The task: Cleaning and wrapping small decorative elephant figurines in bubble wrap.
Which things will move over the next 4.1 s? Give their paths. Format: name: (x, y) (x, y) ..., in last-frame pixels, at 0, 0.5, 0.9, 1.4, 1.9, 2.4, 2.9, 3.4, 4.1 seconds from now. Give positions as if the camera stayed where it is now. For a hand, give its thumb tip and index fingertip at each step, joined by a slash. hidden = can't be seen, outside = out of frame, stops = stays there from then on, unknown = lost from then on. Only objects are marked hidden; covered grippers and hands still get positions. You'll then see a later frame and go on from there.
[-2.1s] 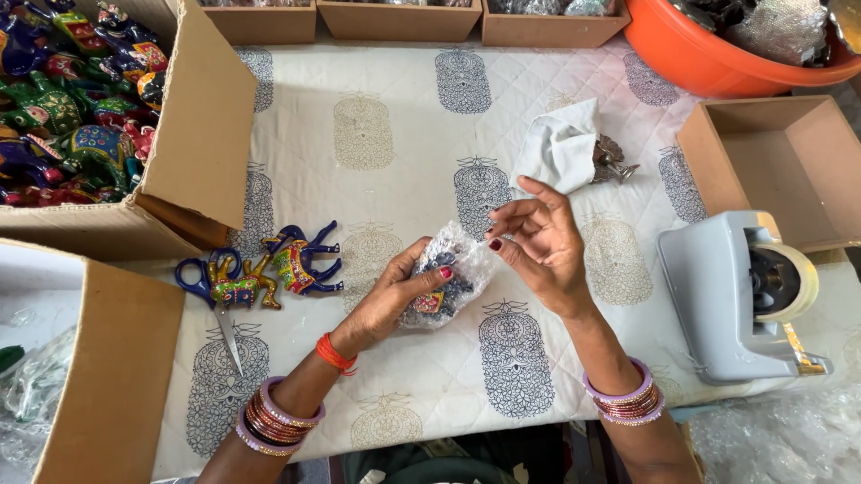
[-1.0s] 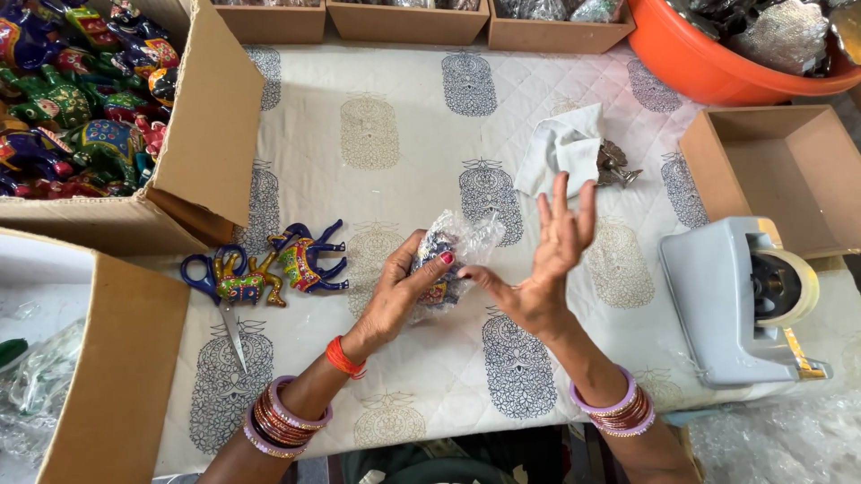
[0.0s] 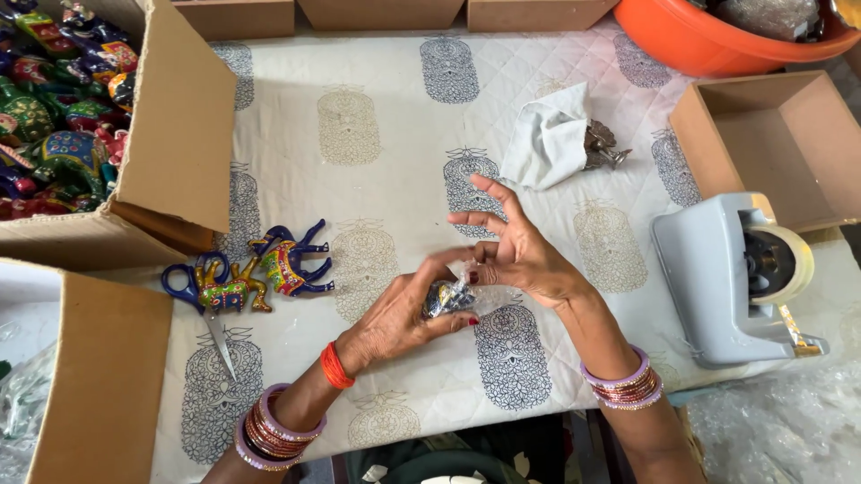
bubble-wrapped blue figurine: (456, 294) (436, 288) (442, 287) (446, 291) (446, 296) (449, 293) (445, 296) (444, 292) (440, 284)
left hand: (474, 323)/(466, 251) (460, 304)/(440, 266) (455, 306)/(443, 307) (449, 316)/(445, 306) (471, 329)/(447, 299) (471, 331)/(443, 299) (473, 332)/(445, 299) (474, 331)/(446, 296) (459, 304)/(437, 288)
right hand: (472, 272)/(478, 176) (506, 228)/(534, 145) (509, 273)/(529, 157) (494, 278)/(500, 171) (470, 265)/(489, 178) (465, 268)/(485, 189) (489, 250)/(493, 184) (483, 245)/(496, 183) (488, 239)/(507, 178)

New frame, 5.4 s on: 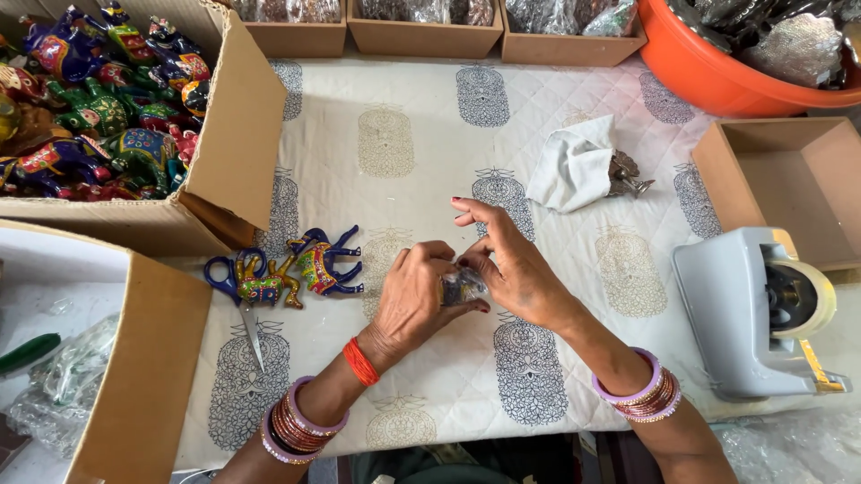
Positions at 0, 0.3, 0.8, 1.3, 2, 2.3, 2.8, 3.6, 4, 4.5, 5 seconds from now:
bubble-wrapped blue figurine: (460, 285) (452, 279) (459, 288) (454, 280) (424, 253) (418, 247) (434, 242) (414, 227) (411, 225) (427, 239) (433, 245)
left hand: (480, 310)/(449, 260) (474, 295)/(444, 258) (481, 319)/(454, 268) (481, 313)/(442, 259) (424, 247)/(418, 233) (392, 222)/(415, 216) (434, 245)/(422, 214) (419, 234)/(398, 202) (407, 231)/(392, 197) (419, 244)/(415, 203) (428, 250)/(424, 208)
right hand: (467, 265)/(459, 203) (459, 275)/(467, 217) (515, 225)/(516, 164) (510, 275)/(520, 206) (520, 178)/(506, 136) (436, 254)/(475, 160) (450, 234)/(489, 155) (453, 231)/(500, 163) (465, 224)/(496, 170) (451, 250)/(460, 192) (452, 263)/(458, 189)

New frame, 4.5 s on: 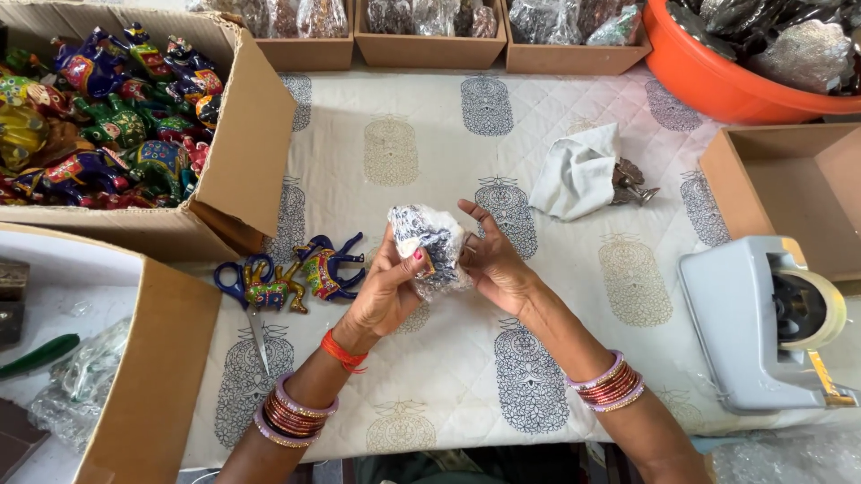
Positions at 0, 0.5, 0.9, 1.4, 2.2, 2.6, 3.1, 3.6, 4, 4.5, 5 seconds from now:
bubble-wrapped blue figurine: (430, 249) (437, 255) (403, 229) (403, 230) (408, 232) (416, 237) (403, 234) (409, 243) (414, 246) (425, 265) (448, 301)
left hand: (422, 253)/(419, 213) (431, 259)/(428, 218) (394, 229)/(394, 200) (404, 238)/(410, 230) (406, 246)/(406, 221) (412, 257)/(419, 246) (409, 253)/(406, 214) (430, 266)/(422, 232) (439, 272)/(415, 231) (458, 295)/(432, 251) (454, 294)/(463, 291)
right hand: (454, 260)/(464, 202) (455, 272)/(462, 199) (457, 242)/(475, 201) (428, 277)/(489, 204) (451, 246)/(498, 185) (458, 247)/(506, 178) (458, 254)/(509, 192) (452, 258)/(500, 210) (456, 257)/(508, 210) (475, 266)/(516, 209) (473, 253)/(524, 176)

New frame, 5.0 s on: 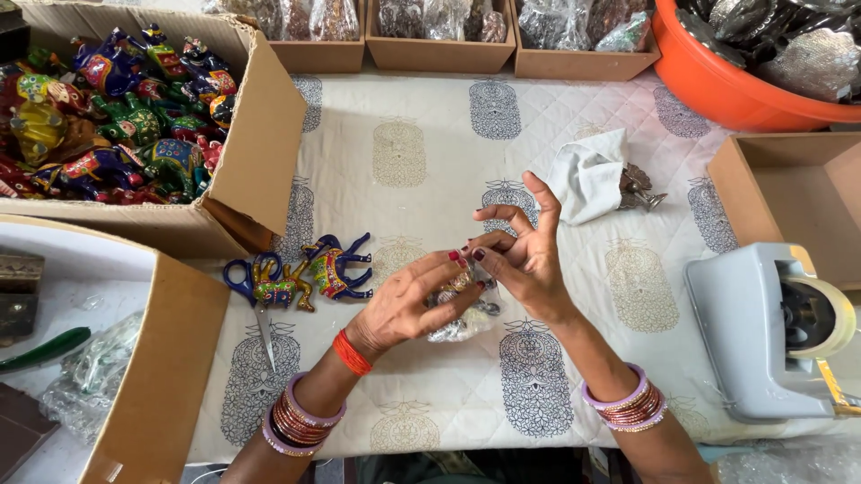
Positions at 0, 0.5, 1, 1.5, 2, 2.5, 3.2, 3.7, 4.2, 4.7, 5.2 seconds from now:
bubble-wrapped blue figurine: (456, 298) (457, 294) (450, 273) (451, 258) (450, 268) (454, 271) (447, 264) (447, 267) (449, 268) (443, 264) (441, 259)
left hand: (462, 291)/(471, 289) (448, 288)/(475, 285) (452, 287)/(450, 229) (467, 277)/(451, 208) (462, 272)/(460, 231) (456, 271)/(460, 235) (466, 279)/(456, 224) (463, 271)/(457, 228) (472, 281)/(438, 220) (464, 272)/(436, 218) (442, 253)/(435, 221)
right hand: (482, 251)/(534, 175) (476, 260)/(497, 176) (475, 243)/(522, 174) (476, 248)/(518, 186) (468, 259)/(514, 184) (491, 242)/(529, 183) (470, 262)/(490, 206) (477, 262)/(503, 200) (472, 262)/(502, 230) (469, 259)/(482, 247) (479, 266)/(482, 254)

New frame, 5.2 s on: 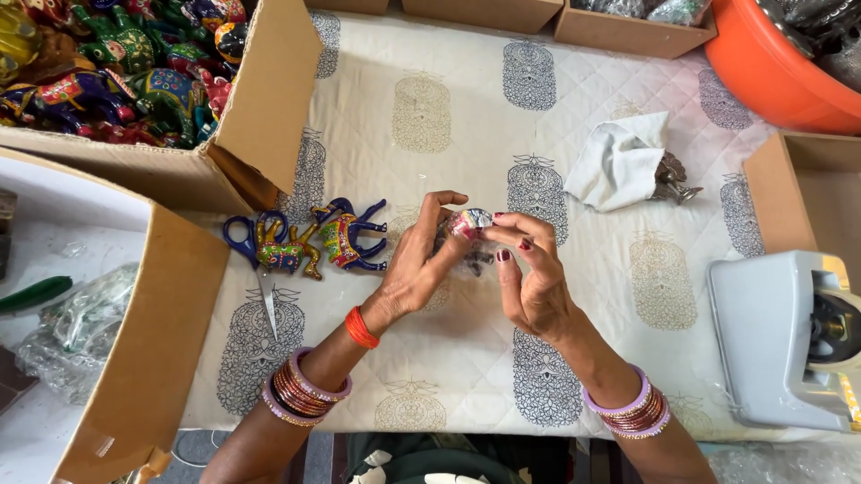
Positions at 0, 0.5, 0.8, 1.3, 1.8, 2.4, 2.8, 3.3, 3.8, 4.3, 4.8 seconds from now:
bubble-wrapped blue figurine: (467, 239) (472, 235) (473, 234) (478, 240) (476, 241) (475, 245) (476, 253) (479, 256) (467, 253) stops
left hand: (468, 233)/(461, 197) (469, 231)/(464, 201) (469, 231)/(463, 202) (477, 239)/(471, 209) (479, 242)/(472, 211) (482, 243)/(474, 215) (487, 245)/(477, 224) (478, 238)/(479, 226) (460, 224)/(464, 219) (466, 232)/(465, 222) (462, 229)/(458, 229)
right hand: (505, 250)/(519, 240) (518, 242)/(538, 197) (530, 256)/(525, 240) (520, 235)/(503, 249) (503, 245)/(495, 235) (498, 250)/(490, 235) (507, 253)/(489, 241) (544, 220)/(511, 183) (498, 241)/(493, 227) (492, 235)/(494, 228) (504, 243)/(486, 228)

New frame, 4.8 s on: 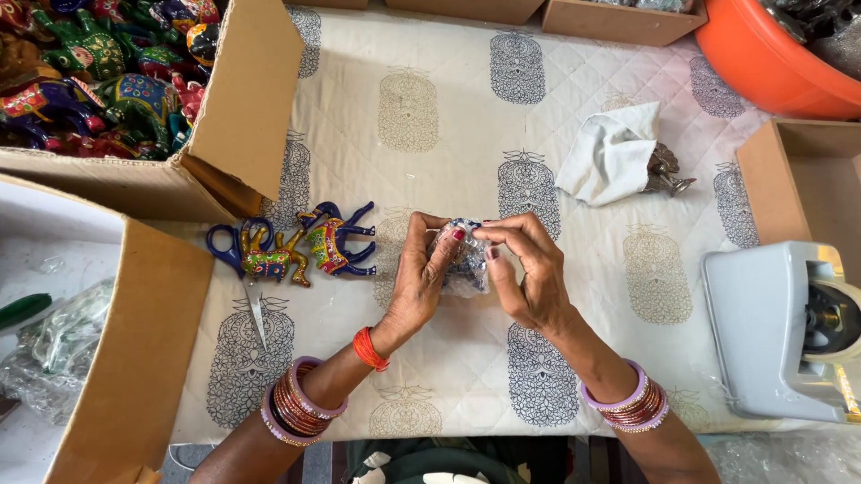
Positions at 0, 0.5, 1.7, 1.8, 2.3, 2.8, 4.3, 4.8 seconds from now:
bubble-wrapped blue figurine: (463, 257) (459, 258) (458, 260) (457, 260) (450, 256) (453, 245) (485, 234) (478, 230)
left hand: (454, 232)/(450, 231) (448, 230)/(448, 231) (464, 242)/(444, 232) (465, 242)/(444, 231) (442, 223)/(439, 226) (432, 219)/(439, 218) (475, 269)/(458, 218) (469, 265)/(449, 215)
right hand: (497, 246)/(479, 231) (480, 245)/(473, 230) (480, 252)/(474, 242) (481, 254)/(473, 245) (487, 253)/(469, 244) (494, 235)/(474, 231) (527, 220)/(476, 205) (502, 226)/(489, 204)

